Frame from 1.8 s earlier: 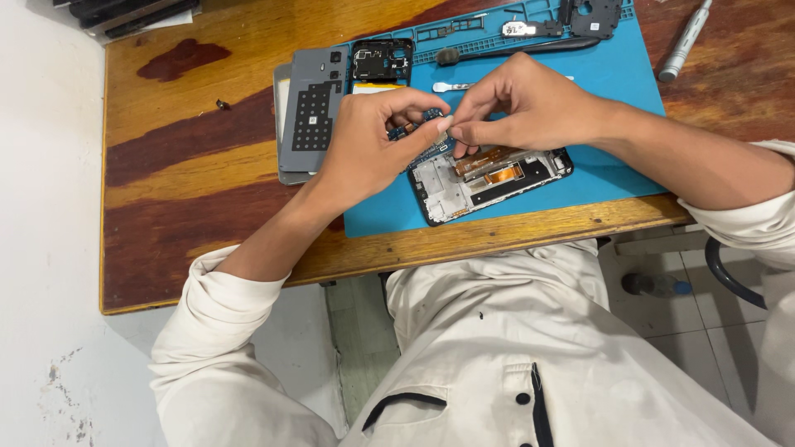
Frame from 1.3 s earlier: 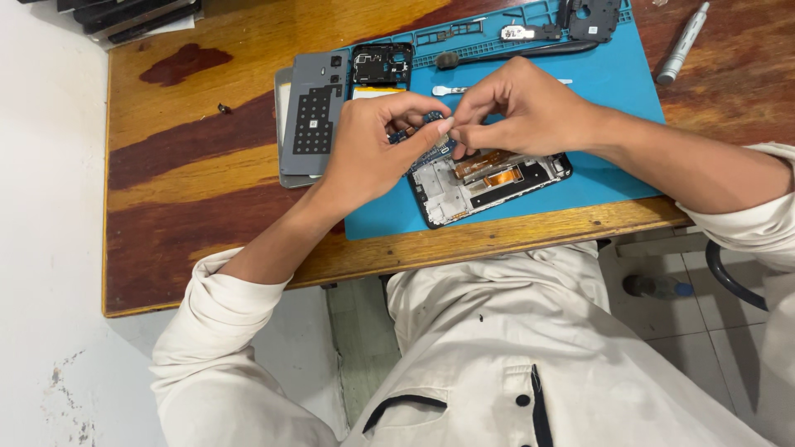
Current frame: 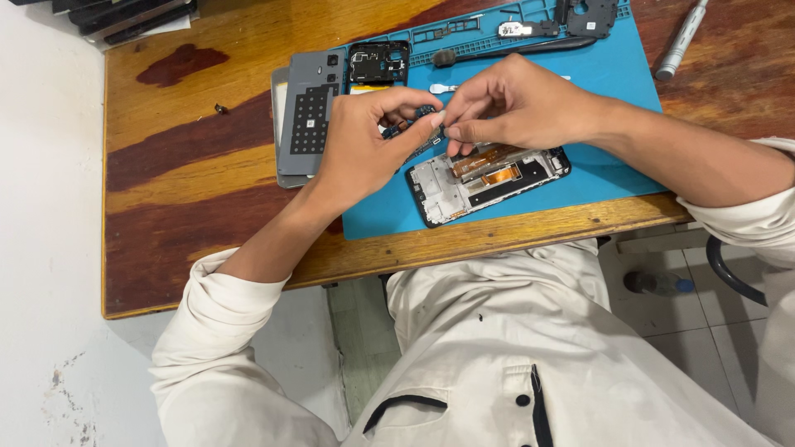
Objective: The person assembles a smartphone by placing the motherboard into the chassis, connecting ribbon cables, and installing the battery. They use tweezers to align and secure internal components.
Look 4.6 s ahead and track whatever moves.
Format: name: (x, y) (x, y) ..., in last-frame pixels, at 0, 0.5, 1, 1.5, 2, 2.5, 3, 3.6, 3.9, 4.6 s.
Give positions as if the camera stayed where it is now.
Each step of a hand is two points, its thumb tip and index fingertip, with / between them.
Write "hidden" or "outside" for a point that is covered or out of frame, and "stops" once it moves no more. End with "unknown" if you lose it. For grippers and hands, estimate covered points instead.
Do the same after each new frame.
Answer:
blue smartphone motherboard: (419, 132) (417, 124) (419, 125) (420, 129) (417, 124) (418, 129) (409, 151) stops
left hand: (436, 120)/(438, 104) (434, 110)/(436, 96) (439, 112)/(439, 93) (441, 117)/(441, 104) (437, 112)/(437, 97) (434, 119)/(434, 104) (428, 141)/(431, 133) (431, 137)/(434, 131) stops
right hand: (445, 135)/(433, 135) (444, 127)/(434, 126) (446, 128)/(434, 123) (452, 131)/(437, 128) (449, 125)/(434, 124) (440, 135)/(431, 133) (429, 154)/(422, 151) stops

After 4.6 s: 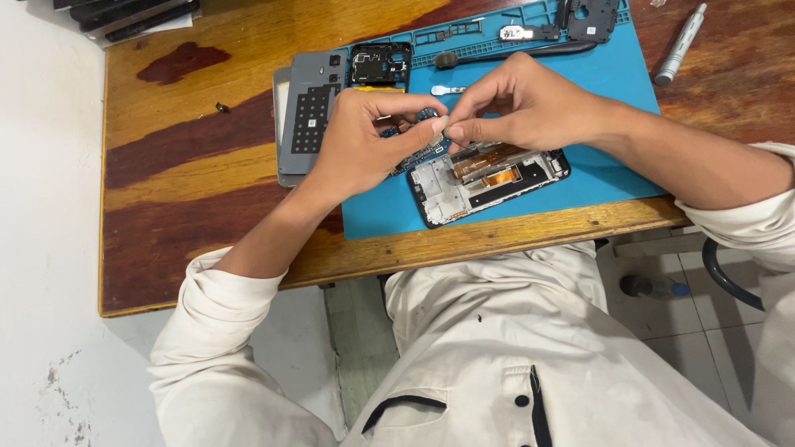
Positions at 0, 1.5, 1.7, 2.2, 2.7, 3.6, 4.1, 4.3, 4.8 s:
blue smartphone motherboard: (419, 139) (427, 139) (430, 139) (414, 144) (409, 136) (415, 174) (415, 165) (415, 168) (421, 173)
left hand: (437, 124)/(442, 114) (444, 116)/(451, 102) (447, 114)/(454, 99) (423, 113)/(431, 123) (415, 128)/(421, 79) (405, 133)/(405, 117) (397, 206)/(408, 139) (399, 210)/(409, 140) (418, 210)/(406, 150)
right hand: (439, 137)/(430, 140) (462, 129)/(453, 134) (465, 125)/(456, 133) (439, 132)/(435, 141) (434, 122)/(429, 128) (433, 184)/(426, 136) (429, 206)/(435, 141) (430, 200)/(435, 142) (431, 206)/(426, 147)

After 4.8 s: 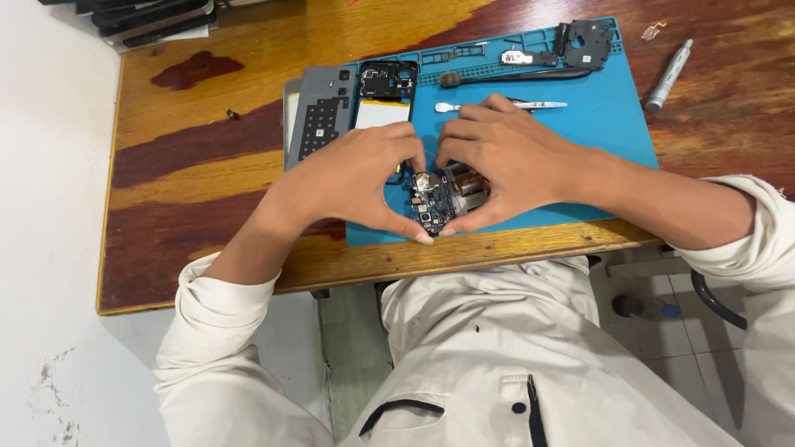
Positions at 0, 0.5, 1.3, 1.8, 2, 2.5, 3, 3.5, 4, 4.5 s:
blue smartphone motherboard: (431, 200) (441, 195) (441, 195) (439, 197) (436, 197) (435, 197) (434, 198) (431, 198) (438, 203) (445, 211)
open phone chassis with orange ribbon cables: (476, 192) (496, 182) (495, 179) (494, 180) (492, 180) (493, 181) (493, 187) (490, 186) (496, 190) (501, 199)
left hand: (426, 244)/(414, 171) (434, 250)/(414, 165) (430, 244)/(423, 172) (428, 247)/(419, 169) (430, 248)/(419, 171) (433, 252)/(428, 168) (433, 235)/(427, 167) (433, 234)/(425, 164) (432, 239)/(431, 167) (438, 245)/(437, 173)
right hand: (443, 242)/(440, 169) (470, 238)/(454, 159) (471, 240)/(452, 160) (462, 245)/(449, 160) (461, 246)/(445, 159) (464, 246)/(442, 163) (448, 214)/(437, 165) (458, 235)/(444, 161) (465, 240)/(448, 165) (477, 256)/(454, 172)

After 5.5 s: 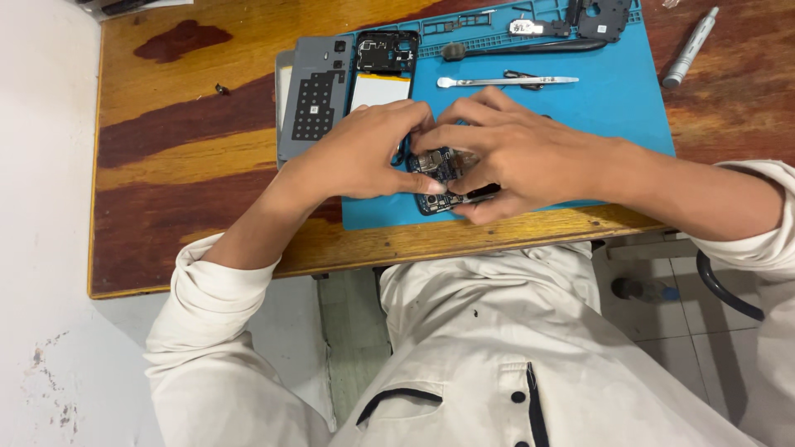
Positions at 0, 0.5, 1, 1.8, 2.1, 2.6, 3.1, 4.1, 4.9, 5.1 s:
open phone chassis with orange ribbon cables: (479, 171) (483, 174) (484, 179) (486, 185) (486, 183) (486, 184) (485, 183) (480, 185) stops
left hand: (435, 194)/(415, 145) (432, 209)/(419, 144) (438, 198)/(424, 150) (439, 210)/(427, 157) (426, 248)/(424, 162) (436, 232)/(426, 157) (439, 215)/(428, 156) (433, 196)/(430, 152) (425, 220)/(427, 158) (421, 187)/(430, 158)
right hand: (471, 220)/(461, 198) (480, 216)/(466, 194) (485, 224)/(479, 200) (483, 232)/(474, 200) (495, 221)/(478, 207) (502, 223)/(470, 212) (498, 223)/(466, 209) (467, 230)/(452, 204) (472, 233)/(444, 209) (471, 234)/(445, 209)

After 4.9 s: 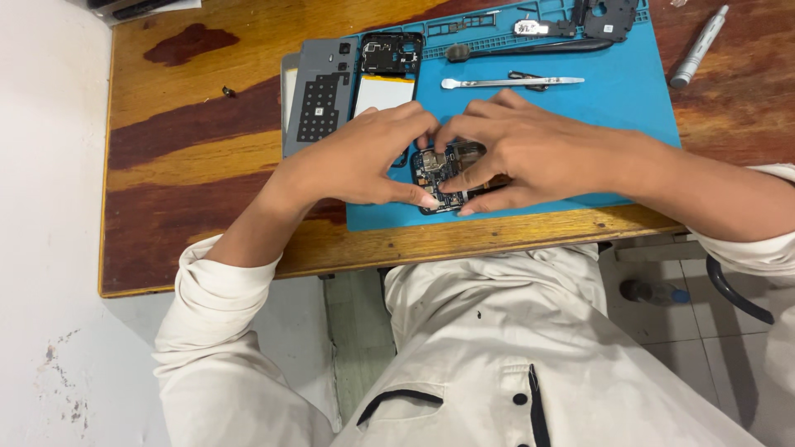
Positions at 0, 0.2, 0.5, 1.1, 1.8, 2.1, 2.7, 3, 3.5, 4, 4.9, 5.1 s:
left hand: (428, 211)/(430, 146) (423, 177)/(433, 146) (426, 178)/(440, 143) (432, 225)/(433, 145) (429, 229)/(434, 147) (428, 228)/(435, 147) (429, 229)/(439, 143) (439, 233)/(447, 136) (445, 226)/(446, 137) (444, 222)/(447, 135) (441, 217)/(468, 130) (443, 215)/(476, 126)
right hand: (477, 224)/(447, 199) (475, 225)/(448, 199) (489, 213)/(461, 163) (477, 134)/(461, 119) (485, 147)/(476, 135) (483, 149)/(478, 141) (488, 145)/(479, 138) (493, 154)/(474, 140) (522, 160)/(504, 146) (567, 135)/(550, 118) (548, 115)/(516, 97) (516, 102)/(482, 84)

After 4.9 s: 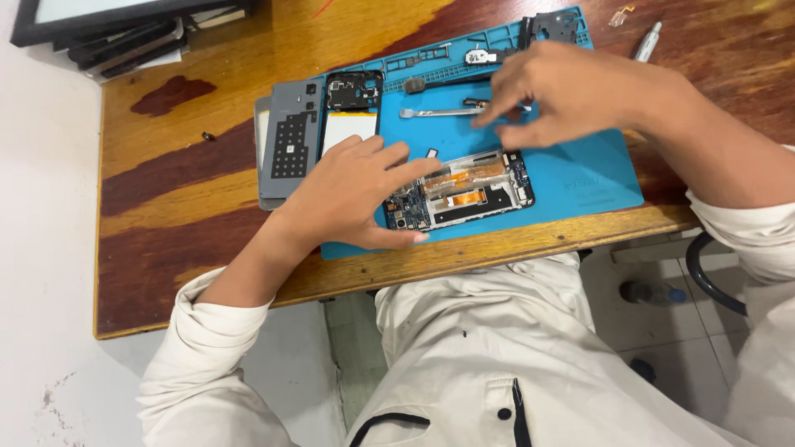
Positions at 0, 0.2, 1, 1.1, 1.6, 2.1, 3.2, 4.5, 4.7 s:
left hand: (420, 243)/(435, 162) (421, 241)/(442, 158) (430, 251)/(447, 186) (430, 248)/(445, 190) (431, 250)/(457, 200) (435, 247)/(451, 188) (482, 227)/(497, 205) (488, 224)/(523, 194) (489, 224)/(524, 196)
right hand: (505, 143)/(476, 128) (474, 133)/(442, 121) (506, 126)/(506, 118) (519, 141)/(519, 135) (542, 196)/(518, 185) (531, 195)/(509, 190) (521, 201)/(506, 194) (520, 130)/(513, 114) (518, 130)/(510, 114)

